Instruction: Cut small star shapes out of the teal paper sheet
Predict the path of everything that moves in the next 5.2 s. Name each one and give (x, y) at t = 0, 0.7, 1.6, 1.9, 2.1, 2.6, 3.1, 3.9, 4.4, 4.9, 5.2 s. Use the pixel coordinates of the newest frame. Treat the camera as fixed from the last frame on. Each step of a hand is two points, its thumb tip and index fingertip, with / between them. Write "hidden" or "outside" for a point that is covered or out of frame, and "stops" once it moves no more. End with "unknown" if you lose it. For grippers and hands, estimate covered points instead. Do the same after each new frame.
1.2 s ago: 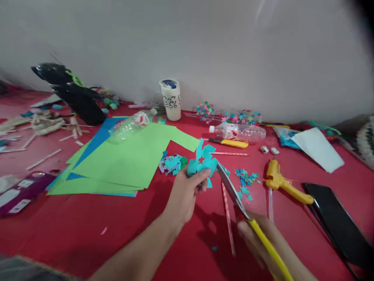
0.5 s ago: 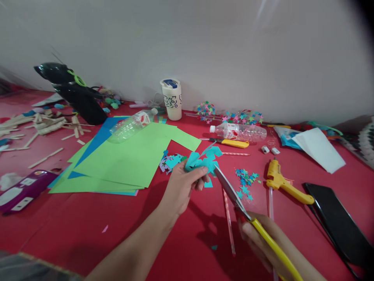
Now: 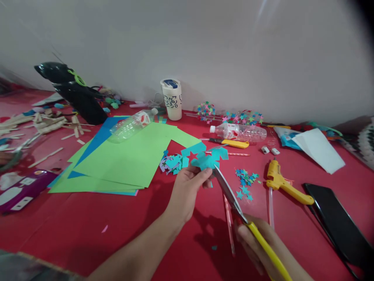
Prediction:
teal paper sheet with star cutouts: (205, 158) (206, 158) (207, 158) (208, 158) (209, 159) (210, 158) (210, 159) (212, 160) (212, 160) (211, 159) (207, 162)
right hand: (235, 222)/(243, 242) (237, 227)/(243, 242) (242, 226)/(245, 245) (242, 225)/(244, 243) (243, 227)/(251, 244) (240, 229)/(250, 245) (244, 226)/(254, 243) (245, 227)/(251, 243) (245, 226)/(258, 240) (243, 225)/(249, 241) (244, 223)/(243, 240)

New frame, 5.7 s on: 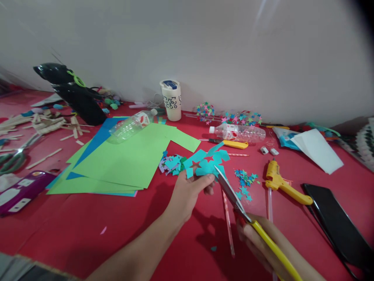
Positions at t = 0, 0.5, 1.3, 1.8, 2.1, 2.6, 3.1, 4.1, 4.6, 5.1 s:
teal paper sheet with star cutouts: (206, 162) (206, 162) (210, 159) (213, 161) (217, 163) (221, 167) (221, 167) (222, 169) stops
left hand: (214, 175)/(210, 179) (214, 174)/(211, 179) (206, 169)/(203, 174) (207, 167)/(203, 173) (211, 171)/(206, 173) (212, 173)/(207, 173) (212, 174)/(207, 173) (210, 172)/(208, 175) stops
right hand: (243, 224)/(248, 241) (238, 222)/(245, 242) (237, 222)/(244, 241) (234, 223)/(246, 238) (241, 230)/(251, 242) (246, 230)/(248, 248) (247, 230)/(254, 251) (240, 227)/(253, 242) stops

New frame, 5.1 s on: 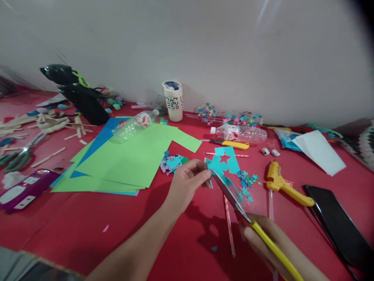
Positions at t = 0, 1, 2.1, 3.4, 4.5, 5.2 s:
teal paper sheet with star cutouts: (223, 169) (223, 170) (218, 163) (218, 169) (223, 179) (216, 175)

